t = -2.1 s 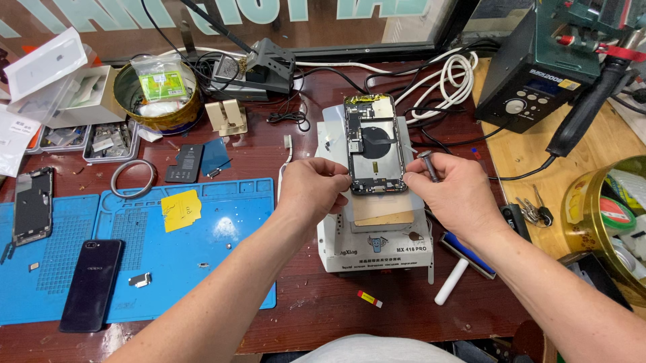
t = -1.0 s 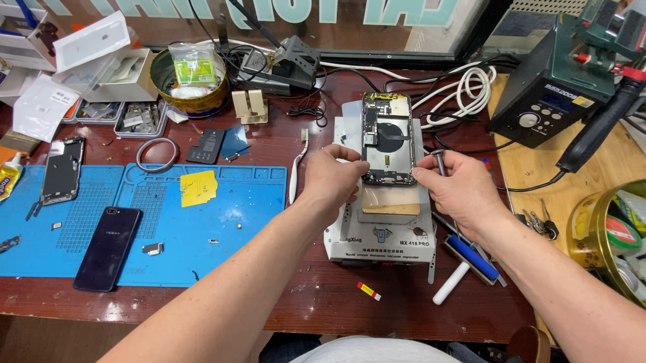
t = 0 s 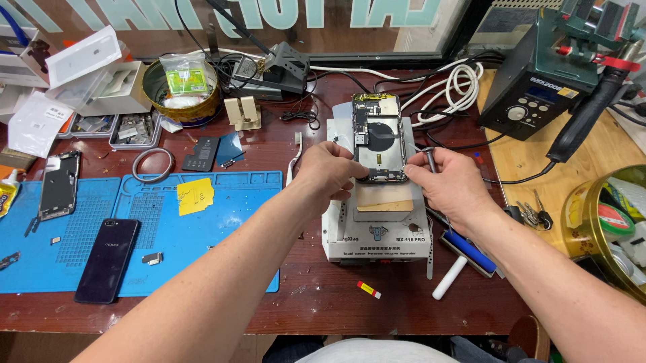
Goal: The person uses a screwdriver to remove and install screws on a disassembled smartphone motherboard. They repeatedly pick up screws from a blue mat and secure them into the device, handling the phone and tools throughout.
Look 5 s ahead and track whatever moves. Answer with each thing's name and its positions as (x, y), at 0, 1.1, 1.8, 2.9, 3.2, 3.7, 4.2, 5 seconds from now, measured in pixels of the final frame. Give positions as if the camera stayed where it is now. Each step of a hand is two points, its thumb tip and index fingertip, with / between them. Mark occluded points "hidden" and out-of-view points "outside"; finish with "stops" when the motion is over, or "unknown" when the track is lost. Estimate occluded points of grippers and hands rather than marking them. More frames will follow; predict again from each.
gray metal precision screwdriver: (433, 165) (430, 165) (430, 165) (431, 164) (433, 165) (433, 164) (435, 164) (371, 149)
left hand: (366, 173)/(350, 162) (363, 178)/(346, 158) (362, 179)/(348, 126) (364, 176)/(340, 136) (366, 179)/(339, 137) (367, 176)/(334, 142) (365, 176)/(334, 140) (148, 269)/(150, 258)
right hand: (407, 169)/(407, 168) (404, 170)/(405, 169) (404, 170)/(405, 169) (406, 170)/(408, 169) (407, 170)/(408, 168) (408, 169)/(409, 168) (409, 171)/(410, 169) (345, 154)/(348, 153)

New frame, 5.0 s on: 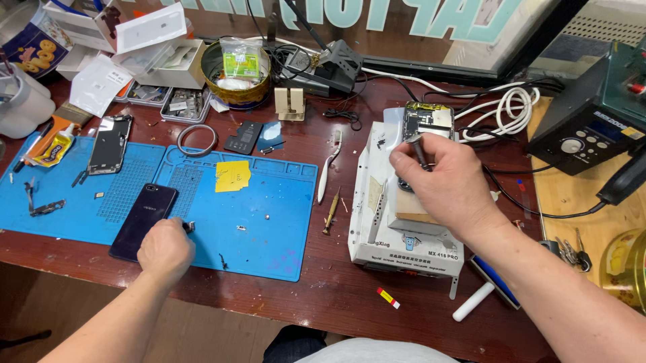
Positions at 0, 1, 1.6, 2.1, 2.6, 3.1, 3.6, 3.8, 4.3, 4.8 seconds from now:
gray metal precision screwdriver: (422, 157) (449, 176) (471, 182) (490, 161) (471, 152) (465, 160) (465, 163) stops
small black and silver phone speaker module: (188, 227) (422, 189) (446, 192) (465, 171) (448, 169) (444, 181) (443, 183) (443, 182) (449, 183) (452, 185)
left hand: (179, 237)/(182, 227) (412, 195)/(409, 193) (427, 186)/(429, 192) (410, 184)/(412, 158) (417, 193)/(420, 162) (419, 193)/(422, 170) (420, 193)/(424, 174) (422, 193)/(423, 174) (423, 186)/(426, 177) (419, 183)/(424, 175)
right hand: (395, 158)/(397, 157) (424, 182)/(420, 181) (447, 182)/(440, 187) (465, 168)/(462, 169) (450, 164)/(449, 166) (445, 173)/(444, 174) (442, 177)/(441, 177) (442, 180)/(441, 178) stops

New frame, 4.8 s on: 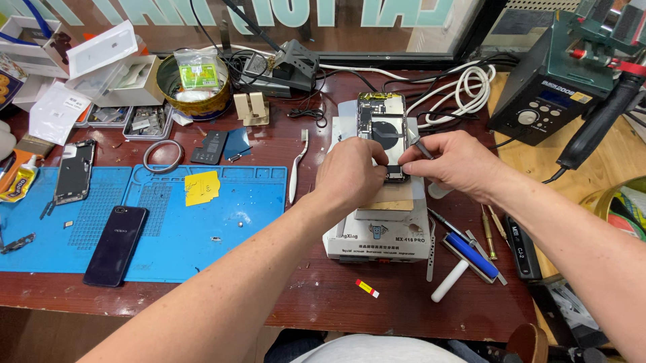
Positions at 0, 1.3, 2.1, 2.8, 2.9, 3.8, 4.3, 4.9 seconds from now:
gray metal precision screwdriver: (425, 151) (423, 151) (432, 158) (435, 159) (433, 159) (435, 158) (445, 166) (447, 176)
small black and silver phone speaker module: (394, 170) (396, 171) (398, 171) (398, 172) (398, 172) (396, 169) (399, 167) (408, 170)
left hand: (378, 172)/(383, 164) (383, 174)/(383, 167) (388, 174)/(389, 165) (387, 171)/(388, 166) (385, 171)/(389, 165) (387, 174)/(389, 164) (401, 172)/(396, 151) (403, 175)/(395, 171)
right hand: (405, 169)/(402, 166) (406, 171)/(404, 163) (408, 165)/(414, 160) (415, 169)/(417, 161) (412, 172)/(414, 162) (415, 165)/(416, 160) (417, 173)/(414, 161) (417, 179)/(422, 170)

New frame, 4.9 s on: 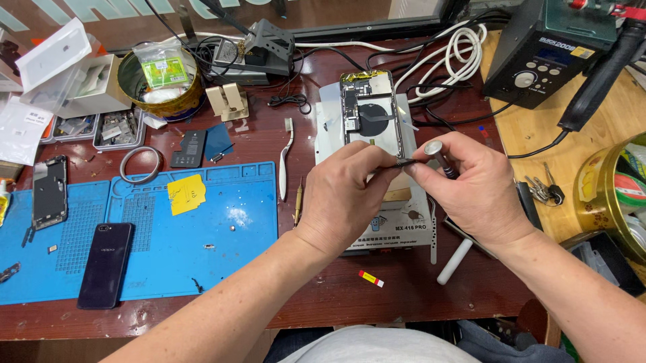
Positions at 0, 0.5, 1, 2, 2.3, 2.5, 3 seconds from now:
gray metal precision screwdriver: (445, 164) (422, 140) (414, 136) (414, 144) stops
small black and silver phone speaker module: (402, 162) (388, 149) (382, 158) (378, 162) (383, 161) stops
left hand: (396, 170)/(388, 166) (365, 169)/(356, 129) (374, 176)/(372, 150) (374, 175)/(373, 155) (374, 162)/(376, 153) stops
right hand: (413, 171)/(417, 159) (406, 151)/(409, 151) (398, 152)/(402, 149) (397, 159)/(398, 154) (396, 161)/(398, 155) stops

